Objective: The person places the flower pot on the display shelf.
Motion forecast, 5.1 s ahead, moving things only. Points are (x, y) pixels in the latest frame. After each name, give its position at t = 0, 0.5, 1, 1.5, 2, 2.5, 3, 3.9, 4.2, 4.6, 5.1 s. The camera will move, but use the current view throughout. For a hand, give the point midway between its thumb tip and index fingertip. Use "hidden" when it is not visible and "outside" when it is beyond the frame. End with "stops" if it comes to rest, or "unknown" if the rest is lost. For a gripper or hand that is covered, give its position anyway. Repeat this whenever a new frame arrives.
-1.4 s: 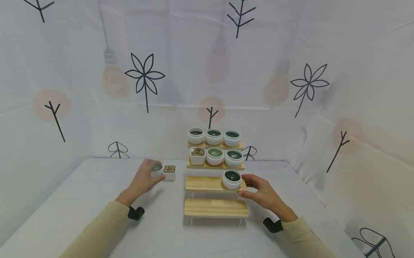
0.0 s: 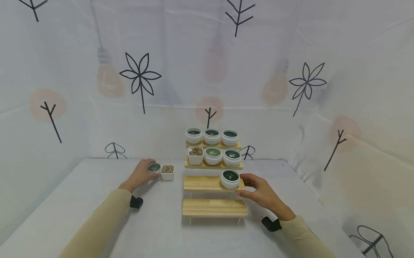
round white pot with teal inside: (155, 170) (154, 170) (151, 172) (153, 177) (160, 178) (169, 175) (182, 176) (205, 179) (209, 180) (211, 179) (212, 179)
left hand: (162, 169) (162, 169) (159, 171) (161, 176) (170, 178) (179, 176) (193, 177) (215, 180) (219, 180) stops

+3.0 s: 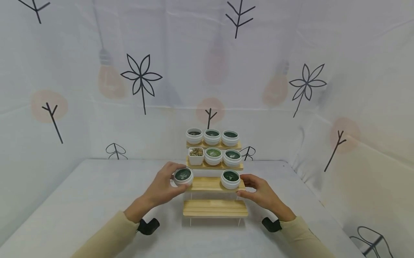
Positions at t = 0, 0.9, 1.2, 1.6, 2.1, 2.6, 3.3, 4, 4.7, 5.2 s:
round white pot with teal inside: (183, 177) (206, 179) (209, 180) (212, 180) stops
left hand: (194, 178) (216, 180) (219, 181) (222, 180) (222, 179) (223, 179) (219, 181) (194, 184) (179, 179) (174, 174)

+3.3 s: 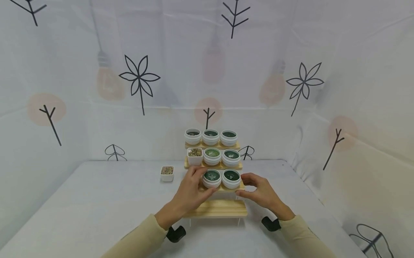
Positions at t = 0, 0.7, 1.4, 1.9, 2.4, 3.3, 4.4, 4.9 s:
left hand: (218, 181) (193, 184) (178, 179) (173, 174) (173, 172) (173, 172) (173, 174) (172, 177)

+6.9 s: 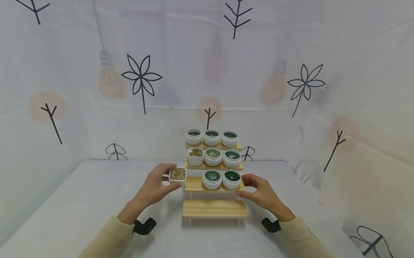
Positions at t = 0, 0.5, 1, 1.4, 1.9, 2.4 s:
square white pot with pebbles: (177, 176) (186, 176) (192, 177) stops
left hand: (185, 176) (194, 177) (199, 177) stops

